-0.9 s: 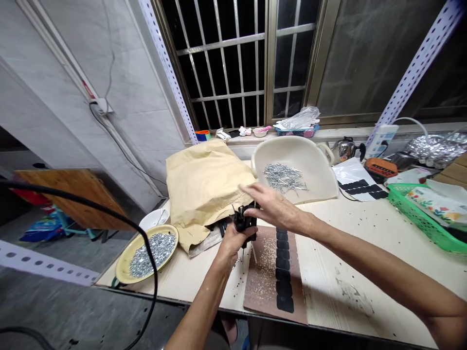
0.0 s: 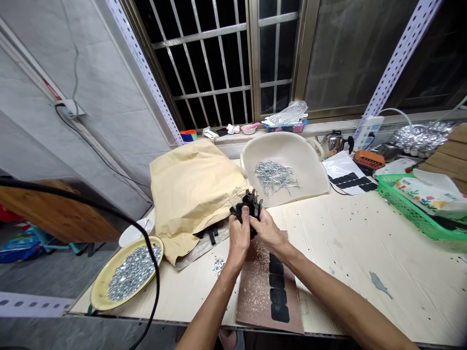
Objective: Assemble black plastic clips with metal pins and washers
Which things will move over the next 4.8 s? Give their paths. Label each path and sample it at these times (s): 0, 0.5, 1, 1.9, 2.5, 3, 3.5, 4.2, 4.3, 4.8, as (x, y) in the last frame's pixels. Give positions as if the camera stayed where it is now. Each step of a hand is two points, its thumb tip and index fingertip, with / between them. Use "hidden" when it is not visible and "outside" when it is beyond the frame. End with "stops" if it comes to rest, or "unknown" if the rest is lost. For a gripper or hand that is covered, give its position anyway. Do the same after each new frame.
bunch of black plastic clips with pins: (247, 210) (241, 214) (244, 212) (234, 218) (257, 224) (260, 221) (254, 225) stops
black plastic clip with metal pin: hidden hidden hidden hidden hidden hidden hidden (277, 263) (274, 264) (250, 274)
left hand: (247, 207)/(250, 208) (252, 216)/(249, 206) (249, 213)/(248, 204) (243, 229)/(236, 221) (258, 237)/(255, 225) (256, 230)/(261, 213) (278, 278)/(293, 262) (216, 273)/(219, 268) stops
right hand: (248, 214)/(248, 197) (246, 217)/(241, 206) (253, 214)/(250, 199) (232, 290)/(231, 267) (262, 281)/(263, 267) (282, 234)/(278, 235) unknown

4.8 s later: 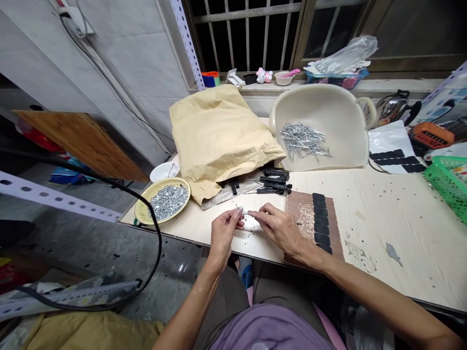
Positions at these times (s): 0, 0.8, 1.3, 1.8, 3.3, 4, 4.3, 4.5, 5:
black plastic clip with metal pin: (271, 219) (285, 224) (290, 227) (294, 226) (297, 225) (304, 228) (305, 228) (312, 231) (358, 221)
left hand: (241, 212)/(243, 212) (255, 215)/(254, 214) (261, 217)/(260, 219) (266, 215)/(266, 217) (269, 214)/(267, 217) (278, 216)/(274, 219) (278, 218)/(274, 223) (282, 219)/(278, 223) (300, 217)/(297, 211)
right hand: (261, 220)/(249, 214) (268, 221)/(265, 219) (274, 225)/(270, 222) (277, 221)/(276, 219) (280, 219)/(275, 219) (286, 221)/(283, 220) (287, 223)/(282, 222) (292, 225)/(286, 223) (332, 213)/(325, 210)

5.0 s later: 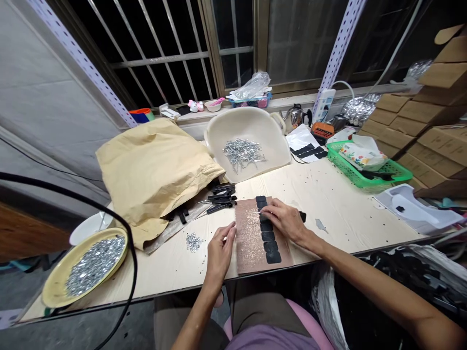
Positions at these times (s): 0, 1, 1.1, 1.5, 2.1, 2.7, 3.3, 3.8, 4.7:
black plastic clip with metal pin: (286, 214) (288, 220) (287, 213) (289, 203) (291, 225) (323, 216) stops
black plastic clip with metal pin: hidden hidden hidden hidden hidden hidden hidden (220, 201) (230, 227)
left hand: (237, 229)/(238, 223) (257, 239)/(257, 221) (257, 239)/(257, 222) (258, 239)/(257, 223) (258, 240)/(256, 226) (251, 249)/(252, 234) (177, 250)/(183, 243) (184, 245)/(188, 242) (183, 243)/(186, 243)
right hand: (264, 214)/(261, 214) (271, 213)/(271, 218) (272, 213)/(271, 218) (272, 210)/(271, 212) (276, 228)/(274, 230) (242, 203)/(242, 202) (206, 203)/(206, 202) (207, 200)/(208, 201) (216, 228)/(216, 229)

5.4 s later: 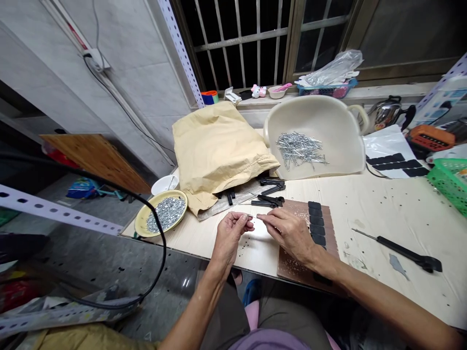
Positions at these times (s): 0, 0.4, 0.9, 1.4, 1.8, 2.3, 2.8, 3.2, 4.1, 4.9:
black plastic clip with metal pin: (285, 226) (293, 228) (305, 235) (315, 235) (309, 237) (309, 236) (360, 225) (353, 230) (356, 216) (363, 235)
left hand: (248, 215)/(249, 217) (255, 218)/(254, 218) (267, 224)/(264, 220) (274, 226)/(271, 224) (273, 226)/(270, 225) (274, 227)/(272, 227) (299, 232)/(294, 214) (313, 249)/(308, 226) (306, 244)/(306, 224) (304, 245)/(305, 226)
right hand: (267, 224)/(257, 217) (273, 228)/(264, 221) (283, 231)/(274, 227) (286, 232)/(282, 228) (282, 231)/(280, 228) (283, 231)/(279, 230) (327, 218)/(322, 216) (328, 225)/(324, 229) (326, 216)/(323, 216) (336, 234)/(334, 236)

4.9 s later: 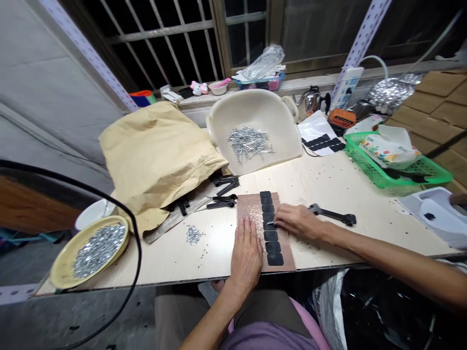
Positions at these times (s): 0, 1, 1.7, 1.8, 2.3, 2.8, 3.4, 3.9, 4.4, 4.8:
black plastic clip with metal pin: (300, 215) (333, 215) stops
black plastic clip with metal pin: hidden (227, 199) (225, 213) (227, 226) (248, 225) (266, 223) (268, 222) (266, 223) (285, 210) (292, 202)
left hand: (257, 240)/(255, 221) (178, 243)/(184, 236) (182, 237)/(184, 238) (183, 233)/(186, 235) (210, 227)/(210, 227) (229, 225)/(229, 222) (234, 222)/(233, 220) (234, 222)/(234, 220) (245, 221)/(240, 209) (253, 230)/(251, 213)
right hand: (280, 221)/(280, 223) (209, 202)/(213, 201) (208, 222)/(201, 220) (205, 233)/(198, 230) (228, 230)/(220, 225) (242, 226)/(242, 224) (243, 223)/(245, 223) (242, 224)/(241, 223) (261, 212)/(259, 212) (272, 209)/(273, 210)

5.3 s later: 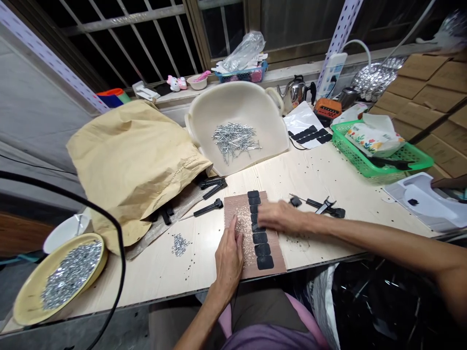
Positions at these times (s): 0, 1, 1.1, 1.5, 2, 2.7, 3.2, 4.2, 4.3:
black plastic clip with metal pin: (282, 209) (280, 196) (283, 200) (289, 221) (296, 196) stops
black plastic clip with metal pin: (208, 208) (208, 208) (208, 208) (208, 208) (208, 208) (206, 214) (206, 225) (230, 222) (233, 224)
left hand: (241, 235)/(237, 216) (242, 235)/(237, 215) (242, 235)/(237, 216) (239, 241)/(234, 221) (160, 259)/(166, 249) (165, 241)/(170, 240) (157, 243)/(164, 239) (185, 232)/(190, 228) (191, 230)/(196, 228)
right hand: (259, 217)/(261, 218) (257, 201)/(262, 203) (258, 202)/(263, 203) (269, 229)/(272, 230) (227, 215)/(229, 212) (181, 224)/(180, 222) (175, 238)/(178, 236) (200, 231)/(203, 228) (205, 229)/(209, 230)

